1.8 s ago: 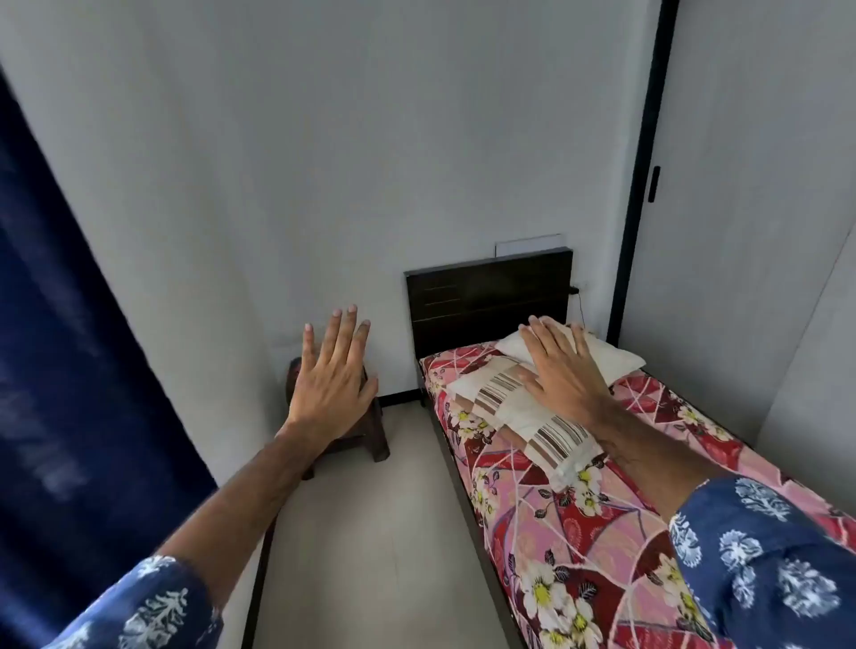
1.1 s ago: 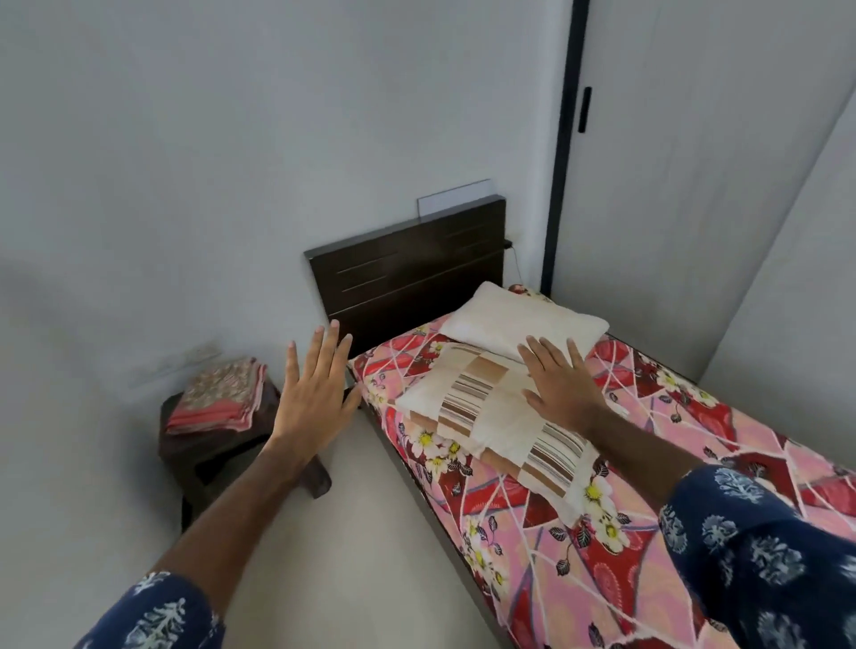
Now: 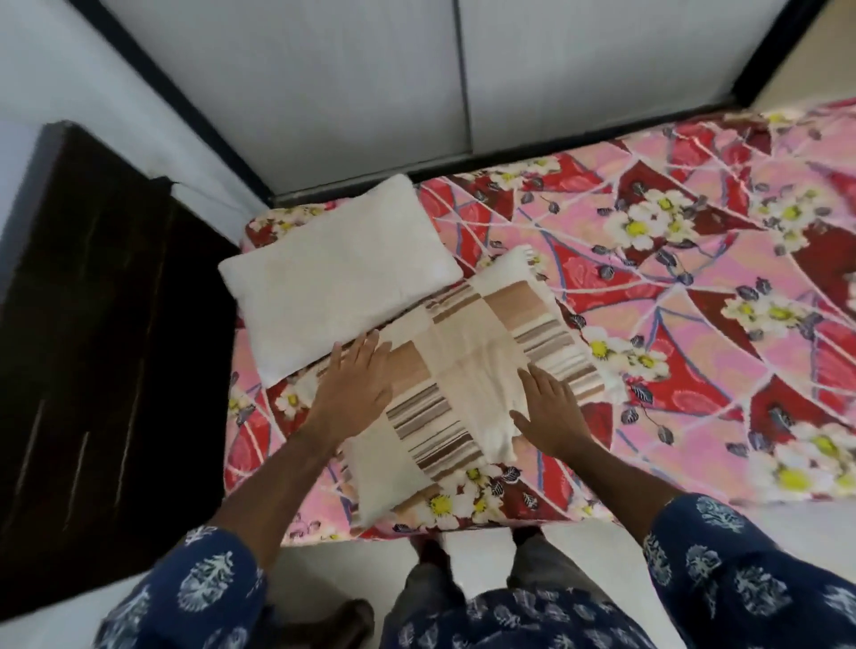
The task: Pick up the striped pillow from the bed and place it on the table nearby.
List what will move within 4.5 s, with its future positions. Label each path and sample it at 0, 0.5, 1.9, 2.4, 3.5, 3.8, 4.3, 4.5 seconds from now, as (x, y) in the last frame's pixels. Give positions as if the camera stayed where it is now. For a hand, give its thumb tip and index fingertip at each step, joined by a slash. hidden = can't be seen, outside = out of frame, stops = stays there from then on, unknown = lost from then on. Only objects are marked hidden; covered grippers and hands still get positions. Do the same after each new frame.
striped beige and brown pillow: (455, 377) (446, 384) (478, 460) (700, 541) hidden hidden hidden hidden
left hand: (388, 386)/(383, 346) (374, 384)/(375, 354) (434, 408)/(438, 402) (656, 457)/(652, 430) unknown
right hand: (512, 410)/(526, 370) (454, 438)/(480, 443) (527, 467)/(567, 467) outside unknown

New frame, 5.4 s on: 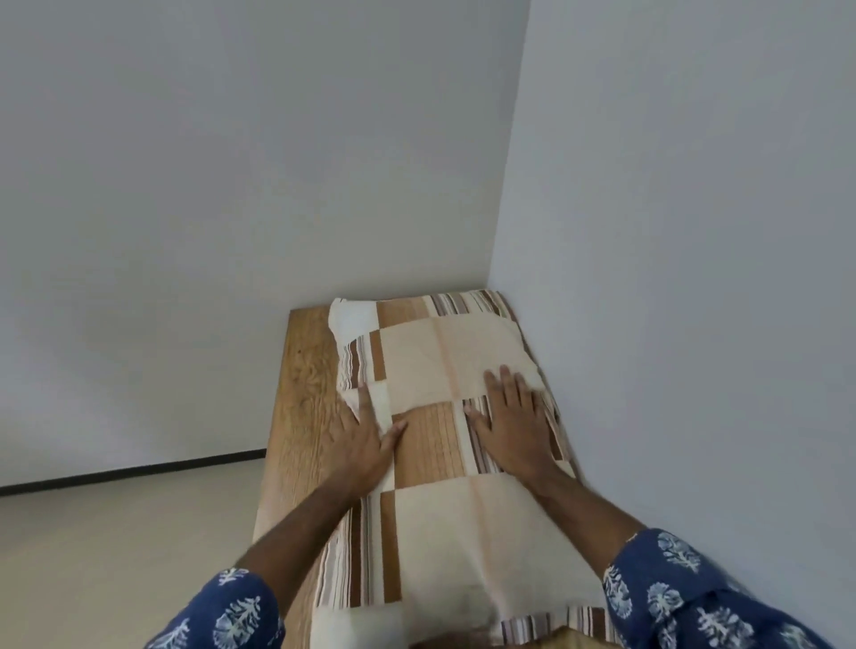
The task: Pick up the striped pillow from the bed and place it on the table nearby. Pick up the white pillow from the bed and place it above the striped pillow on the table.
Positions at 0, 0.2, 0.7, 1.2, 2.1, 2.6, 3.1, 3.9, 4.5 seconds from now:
striped beige and brown pillow: (448, 448) (466, 450) stops
left hand: (403, 417)/(358, 380) (398, 422)/(355, 387) outside unknown
right hand: (470, 402)/(491, 372) (461, 403)/(482, 374) outside/(154, 597) unknown

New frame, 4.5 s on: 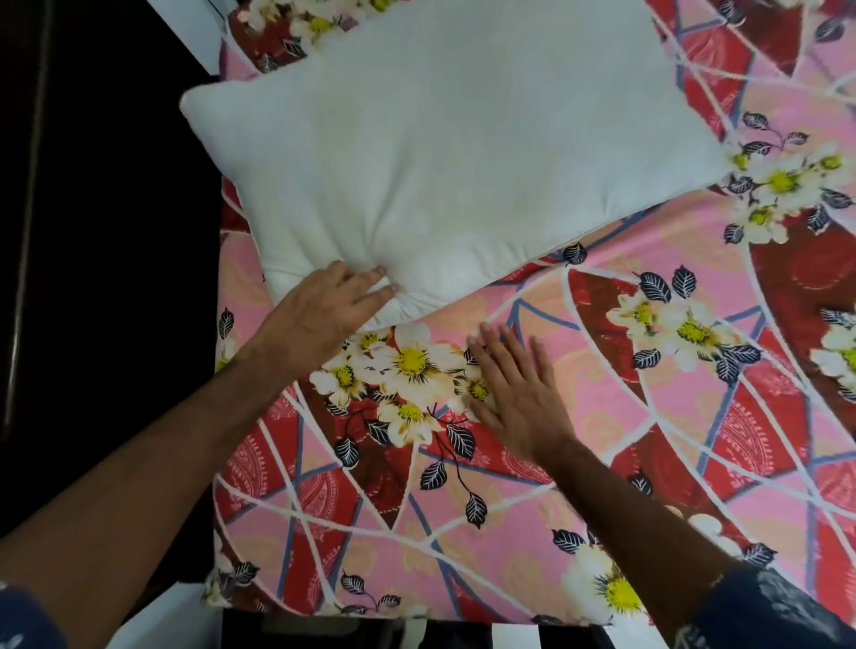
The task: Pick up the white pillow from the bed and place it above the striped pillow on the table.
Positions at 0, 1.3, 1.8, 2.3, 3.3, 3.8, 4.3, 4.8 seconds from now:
white pillow: (461, 147) (532, 349) (638, 599) outside hidden hidden hidden hidden
left hand: (316, 311)/(380, 278) (453, 334)/(411, 329) (570, 584)/(549, 536) outside unknown
right hand: (467, 393)/(477, 338) (666, 394)/(655, 382) outside outside unknown

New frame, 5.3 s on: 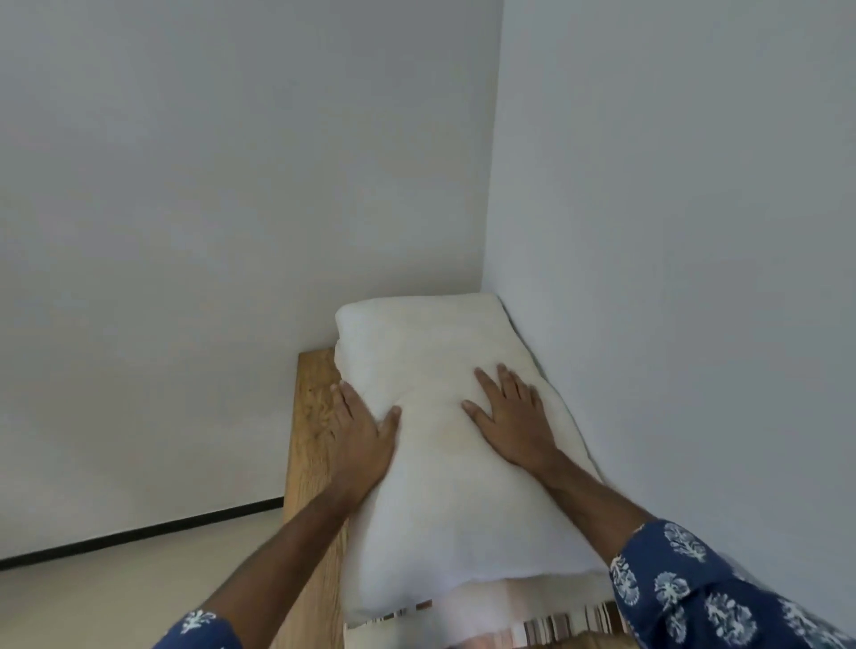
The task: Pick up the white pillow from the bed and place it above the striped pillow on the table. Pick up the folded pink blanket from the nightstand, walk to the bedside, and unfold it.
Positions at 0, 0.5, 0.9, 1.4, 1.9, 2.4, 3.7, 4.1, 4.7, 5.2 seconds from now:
white pillow: (448, 442) (466, 420) stops
left hand: (396, 404)/(341, 382) (378, 443)/(357, 409) outside unknown
right hand: (467, 399)/(480, 370) (406, 403)/(422, 357) outside unknown

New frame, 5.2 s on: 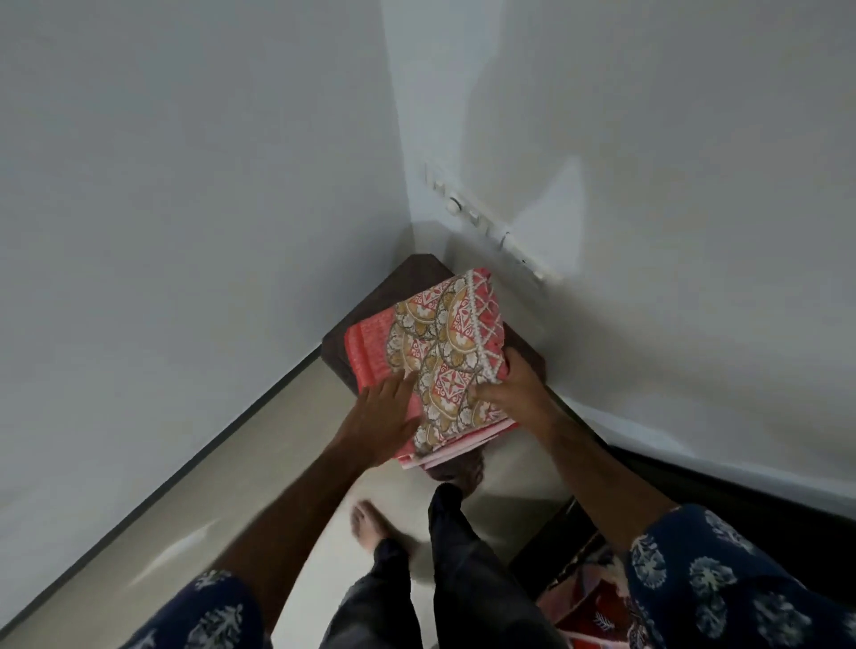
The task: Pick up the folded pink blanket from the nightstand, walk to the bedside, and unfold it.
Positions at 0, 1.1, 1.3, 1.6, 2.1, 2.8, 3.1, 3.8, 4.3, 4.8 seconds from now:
pink patterned blanket: (431, 364) outside outside outside outside hidden hidden hidden hidden hidden
left hand: (424, 416)/(415, 369) outside outside outside unknown
right hand: (473, 400)/(486, 369) outside outside outside unknown

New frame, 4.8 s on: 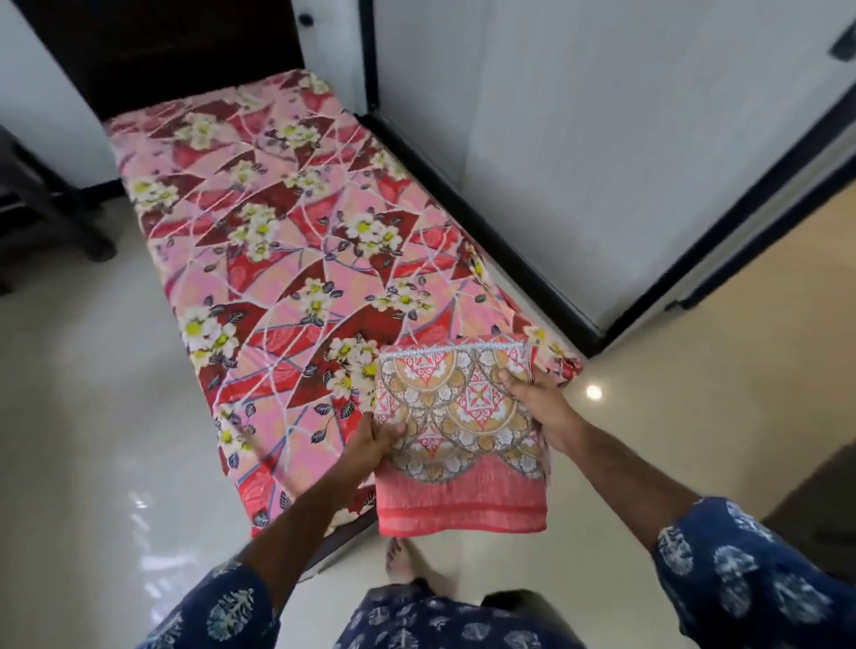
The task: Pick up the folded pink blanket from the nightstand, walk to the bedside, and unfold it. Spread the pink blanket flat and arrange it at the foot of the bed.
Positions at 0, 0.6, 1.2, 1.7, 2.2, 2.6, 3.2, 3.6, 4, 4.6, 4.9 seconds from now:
pink patterned blanket: (459, 435) (450, 345) (439, 360) (440, 359) (434, 342) (416, 342) (388, 379) (383, 378) (375, 367) (384, 374) (384, 353)
left hand: (409, 426)/(391, 427) (411, 373)/(389, 354) (418, 400)/(402, 370) (426, 397)/(398, 369) (441, 354)/(428, 343) (423, 366)/(410, 354) (258, 424)/(245, 411) (319, 444)/(299, 436) (322, 409)/(329, 400) (330, 433)/(336, 430) (303, 376)/(306, 377)
right hand: (501, 378)/(515, 371) (480, 300)/(485, 291) (470, 357)/(474, 334) (463, 344)/(468, 332) (438, 338)/(446, 337) (402, 352)/(398, 334) (388, 433)/(369, 422) (380, 435)/(364, 417) (369, 447)/(372, 450) (456, 381)/(448, 391) (440, 325)/(436, 327)

